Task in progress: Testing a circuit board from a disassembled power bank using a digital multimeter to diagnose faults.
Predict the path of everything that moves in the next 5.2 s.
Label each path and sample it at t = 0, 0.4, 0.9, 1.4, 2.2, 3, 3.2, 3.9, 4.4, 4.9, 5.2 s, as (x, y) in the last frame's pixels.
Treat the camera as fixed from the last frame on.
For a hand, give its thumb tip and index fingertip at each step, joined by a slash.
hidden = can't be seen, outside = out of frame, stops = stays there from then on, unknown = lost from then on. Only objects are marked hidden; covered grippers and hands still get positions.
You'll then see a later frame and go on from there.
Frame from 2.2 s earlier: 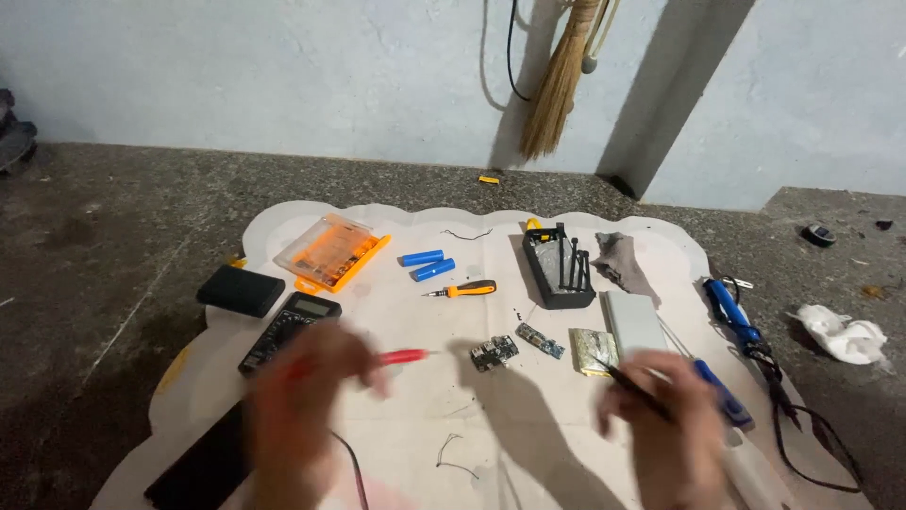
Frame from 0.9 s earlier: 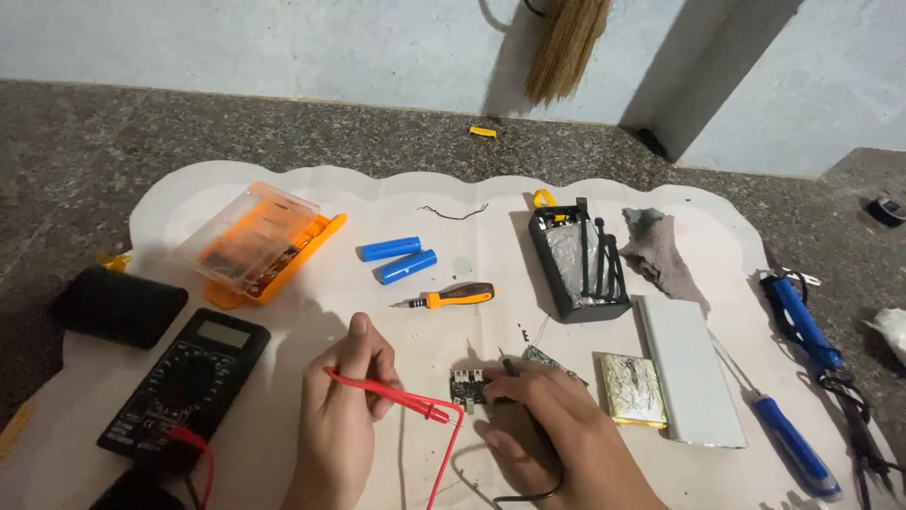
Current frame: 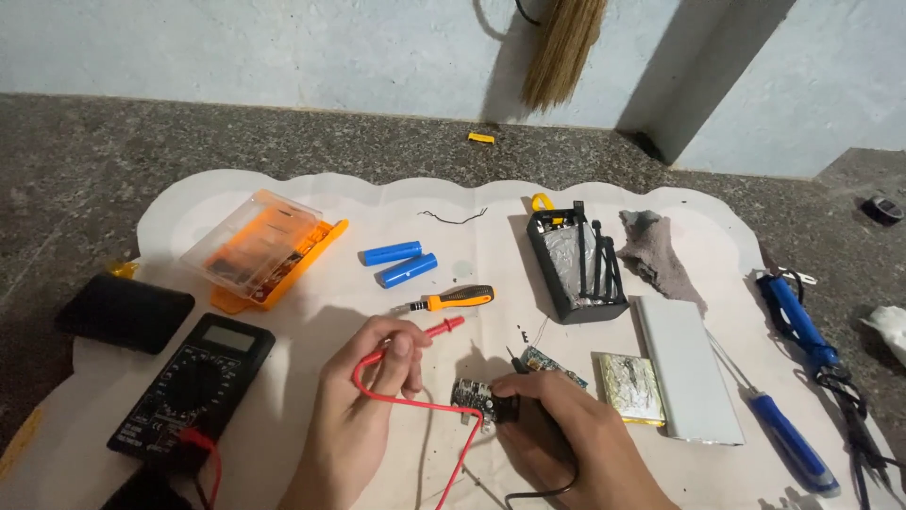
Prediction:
red multimeter probe: (418, 337) (431, 394) (419, 405) (421, 407) (414, 406) (415, 400) (414, 402) (419, 400) (411, 401) (409, 402) (421, 401)
black multimeter probe: (542, 404) (586, 398) (561, 399) (557, 424) (544, 424) stops
left hand: (403, 338)/(429, 354) (404, 405)/(439, 416) (362, 377)/(431, 427) (389, 362)/(430, 430) (384, 364)/(418, 428) (397, 350)/(424, 419) (409, 349)/(420, 420) (446, 362)/(398, 409) (453, 388)/(400, 416) (451, 386)/(411, 420) (437, 362)/(420, 422)
right hand: (511, 423)/(503, 395) (524, 421)/(539, 384) (565, 374)/(533, 360) (516, 396)/(555, 426) (498, 419)/(517, 420) (491, 419)/(513, 425) stops

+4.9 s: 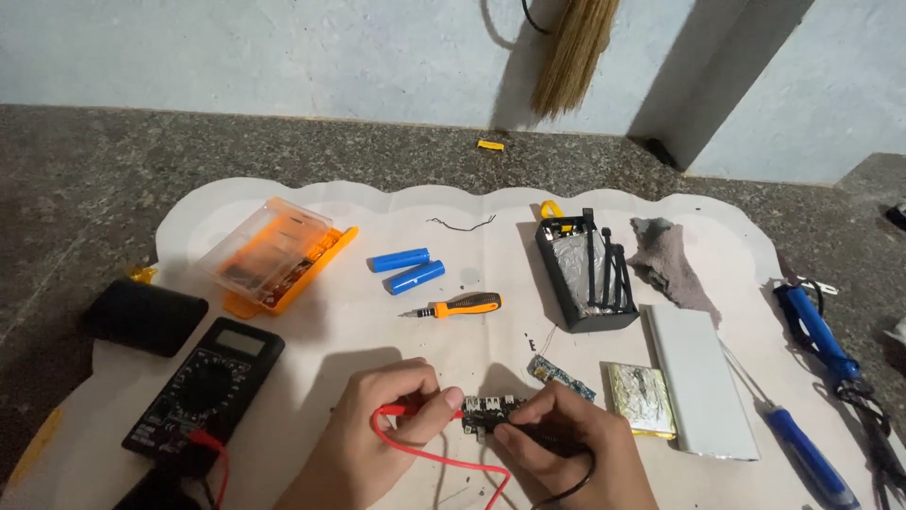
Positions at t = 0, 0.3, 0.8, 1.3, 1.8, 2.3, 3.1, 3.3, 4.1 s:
left hand: (456, 395)/(414, 429) (441, 371)/(423, 431) (426, 358)/(412, 412) (421, 354)/(409, 409) stops

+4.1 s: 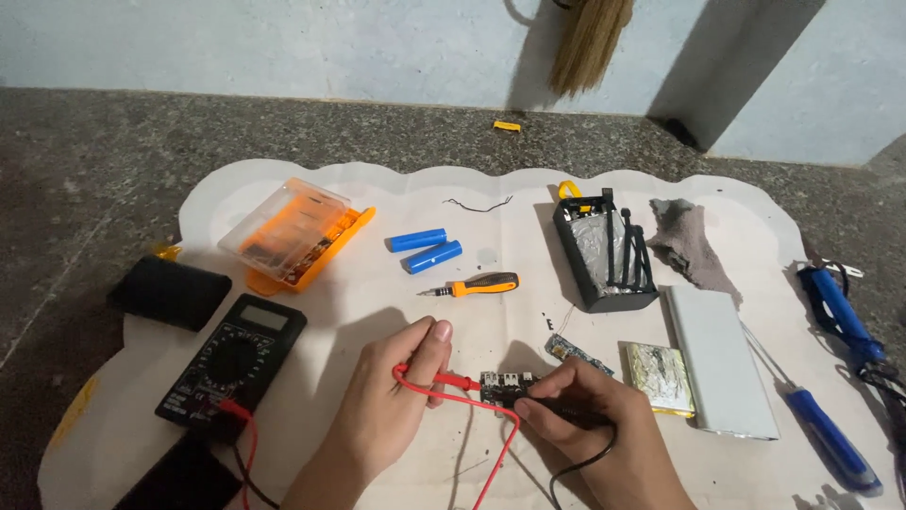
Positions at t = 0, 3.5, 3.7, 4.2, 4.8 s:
red multimeter probe: (440, 377) hidden outside (449, 413) (442, 396)
black multimeter probe: (568, 411) outside outside (591, 377) (565, 363)
right hand: (520, 403)/(538, 409) outside outside (565, 362)/(553, 383) (536, 360)/(530, 376)

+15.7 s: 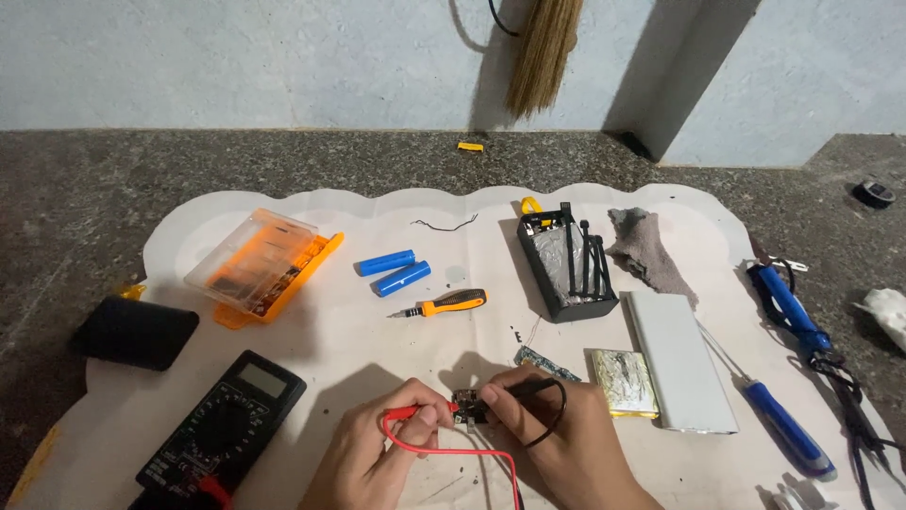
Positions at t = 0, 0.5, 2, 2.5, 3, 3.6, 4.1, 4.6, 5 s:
black multimeter probe: (520, 388) (519, 389) (519, 390) (529, 388) (540, 379) stops
right hand: (486, 390)/(485, 404) (486, 391)/(487, 402) (487, 392)/(487, 404) (494, 387)/(495, 406) (510, 375)/(513, 414) (506, 375)/(517, 420) (506, 377)/(518, 417) (504, 375)/(508, 406) (506, 374)/(514, 414)

